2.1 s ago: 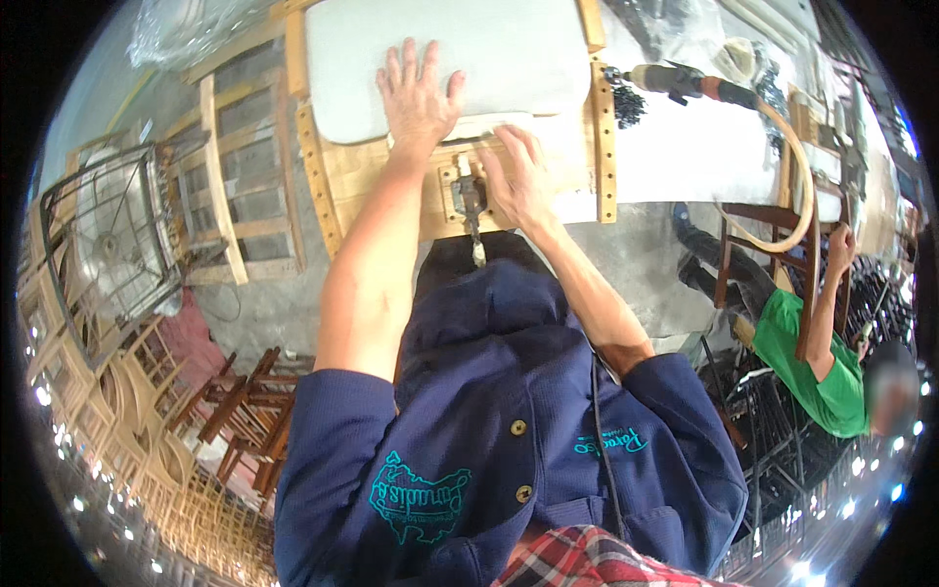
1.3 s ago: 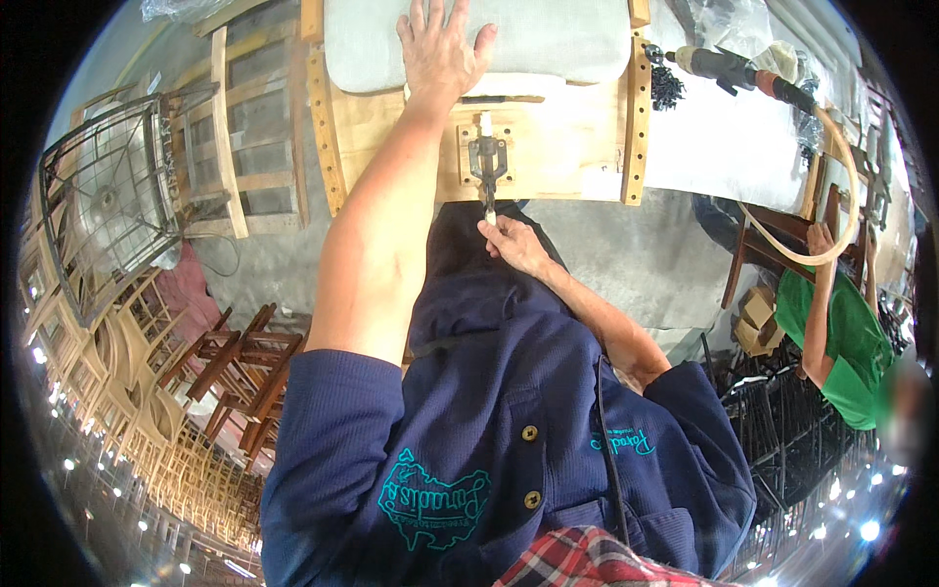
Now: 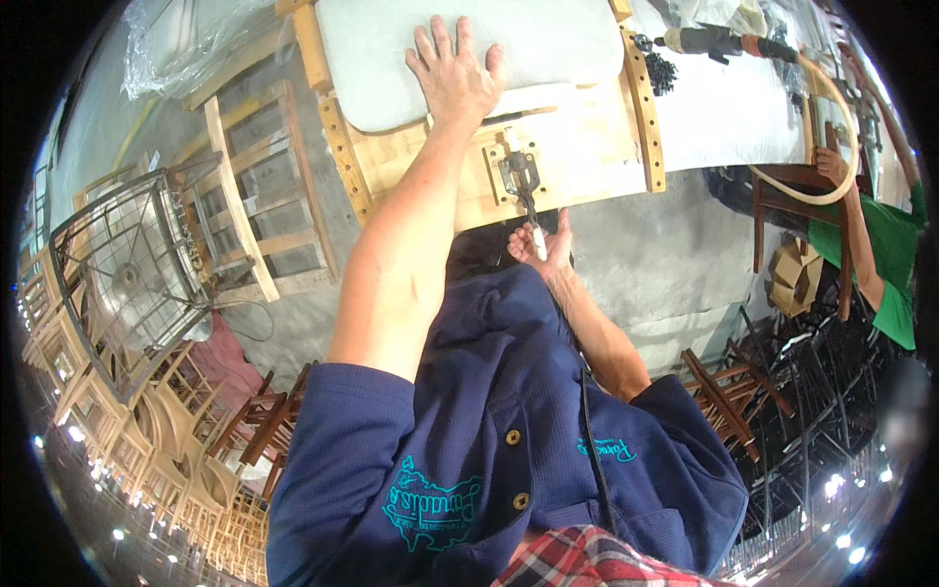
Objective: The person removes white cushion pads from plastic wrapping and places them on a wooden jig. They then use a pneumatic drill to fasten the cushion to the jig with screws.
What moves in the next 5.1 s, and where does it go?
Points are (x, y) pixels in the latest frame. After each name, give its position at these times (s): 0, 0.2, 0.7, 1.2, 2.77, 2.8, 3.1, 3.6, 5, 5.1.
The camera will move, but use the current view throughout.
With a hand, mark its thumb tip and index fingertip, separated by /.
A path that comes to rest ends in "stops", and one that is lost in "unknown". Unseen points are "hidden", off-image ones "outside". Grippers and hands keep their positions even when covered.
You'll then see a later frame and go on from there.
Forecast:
metal toggle clamp with white-tipped lever: (528, 197) (527, 196) (529, 201) (527, 200) (526, 184) (524, 184) (521, 176) stops
left hand: (496, 50)/(461, 18) (497, 51)/(461, 19) (500, 53)/(463, 24) (499, 49)/(464, 17) (495, 50)/(459, 19) (496, 51)/(461, 19) (497, 49)/(461, 18) (498, 50)/(462, 19) (484, 65)/(447, 34) (485, 65)/(449, 34)
right hand: (570, 209)/(527, 226) (556, 198)/(509, 209) (575, 208)/(517, 225) (573, 212)/(520, 218) (577, 176)/(513, 179) (572, 167)/(510, 171) (580, 212)/(533, 219) (501, 154)/(529, 114) (646, 87)/(650, 76) (661, 76)/(669, 67)

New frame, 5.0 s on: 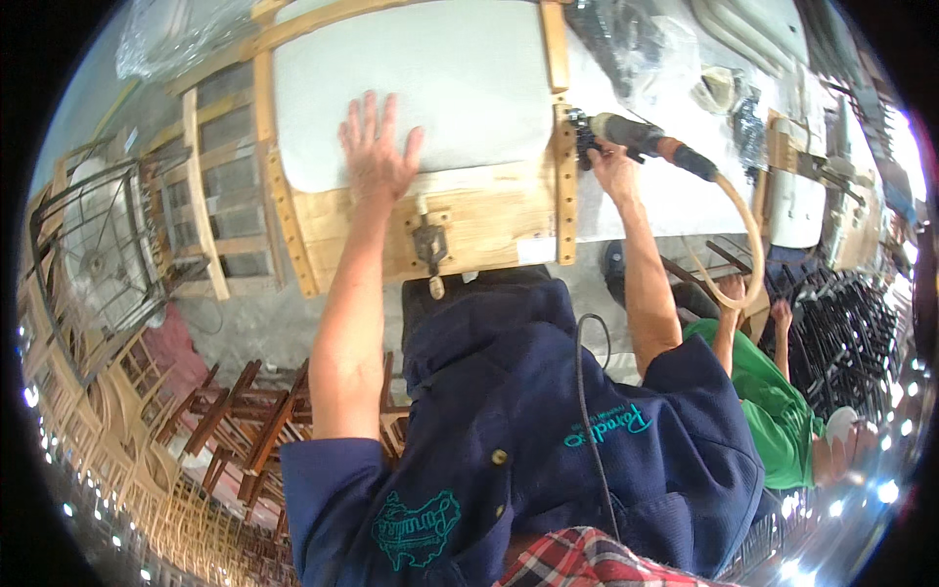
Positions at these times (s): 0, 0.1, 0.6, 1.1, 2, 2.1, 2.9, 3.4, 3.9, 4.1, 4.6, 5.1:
left hand: (420, 130)/(391, 94) (421, 129)/(393, 94) (418, 135)/(391, 100) (432, 130)/(406, 93) (439, 125)/(407, 93) (443, 121)/(412, 88) (445, 121)/(411, 90) (446, 118)/(413, 85) (448, 128)/(417, 91) (438, 124)/(408, 89) stops
right hand: (589, 152)/(597, 141) (606, 144)/(618, 135) (636, 63)/(642, 58) (637, 72)/(647, 60) (647, 53)/(657, 49) (648, 52)/(657, 48) (654, 56)/(662, 53) (679, 68)/(683, 62) (584, 179)/(580, 174) (529, 154)/(529, 145) (444, 98)/(439, 79) (484, 62)/(483, 43)

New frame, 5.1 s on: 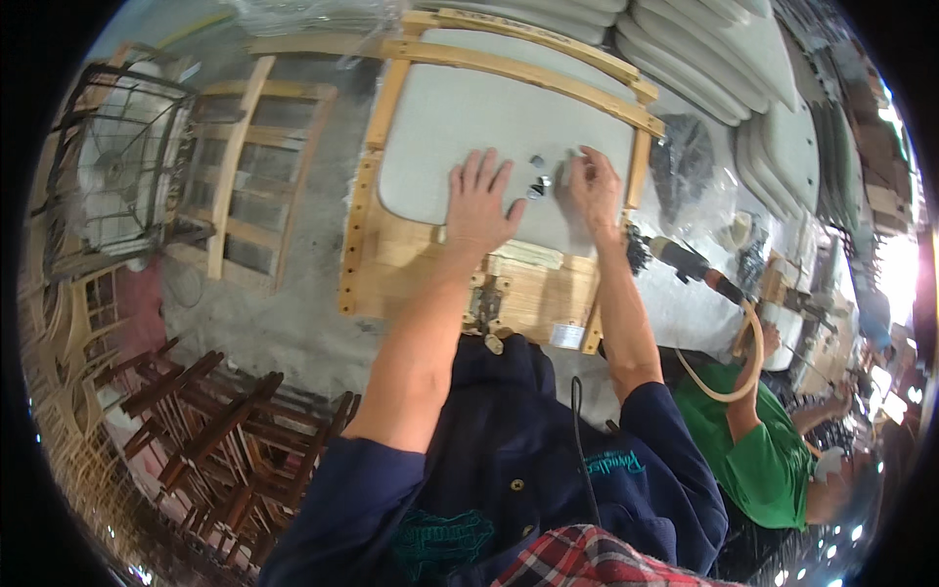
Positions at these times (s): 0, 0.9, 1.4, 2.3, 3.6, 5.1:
small black metal bracket: (590, 172) (586, 168) (587, 168) (586, 169) (542, 92) (538, 88)
right hand: (577, 164)/(582, 148) (571, 159)/(587, 154) (572, 159)/(587, 156) (573, 160)/(588, 150) (545, 90)/(546, 84) (569, 129)/(566, 118)

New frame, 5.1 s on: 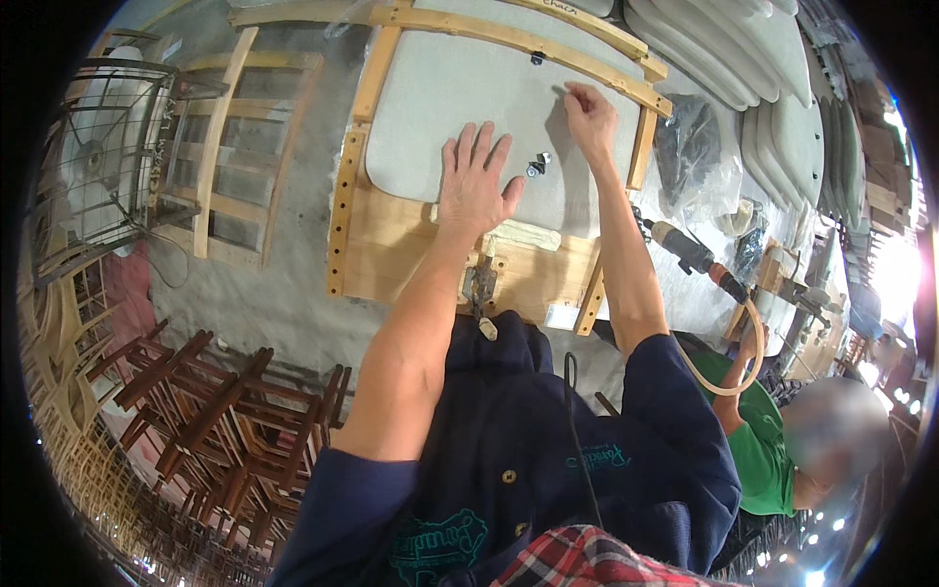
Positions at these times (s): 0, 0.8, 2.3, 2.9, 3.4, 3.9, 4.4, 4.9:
small black metal bracket: (543, 158) (618, 104) (615, 93) stops
small black metal bracket: (534, 169) (534, 169) (534, 170) (481, 50) (457, 33) (455, 34) (446, 36) (445, 36)
right hand: (568, 101)/(565, 89) (613, 105)/(615, 99) (550, 175)/(540, 157) (485, 51)/(483, 45) (448, 37)/(453, 30) (450, 38)/(458, 29) stops

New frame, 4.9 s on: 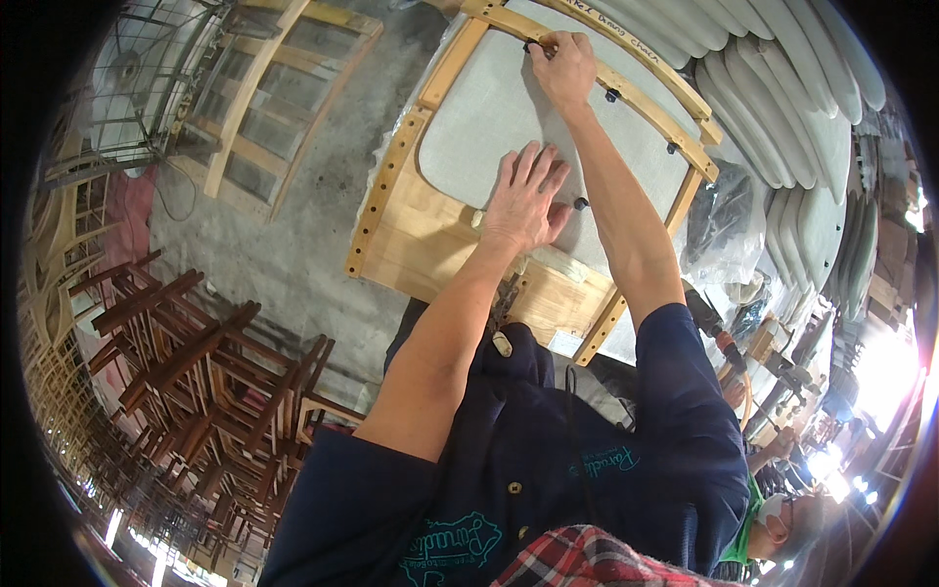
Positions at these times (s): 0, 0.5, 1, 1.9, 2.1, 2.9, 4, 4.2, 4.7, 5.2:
small black metal bracket: (580, 203) (580, 203) (570, 212) (687, 265) (702, 273) (703, 264) hidden hidden hidden hidden
right hand: (532, 47)/(544, 43) (551, 62)/(559, 55) (568, 210)/(569, 201) (690, 294)/(690, 287) (706, 274)/(703, 267) (704, 266)/(705, 259) (648, 301)/(656, 294) (643, 295)/(653, 289) (645, 293)/(654, 284) (649, 287)/(659, 283)

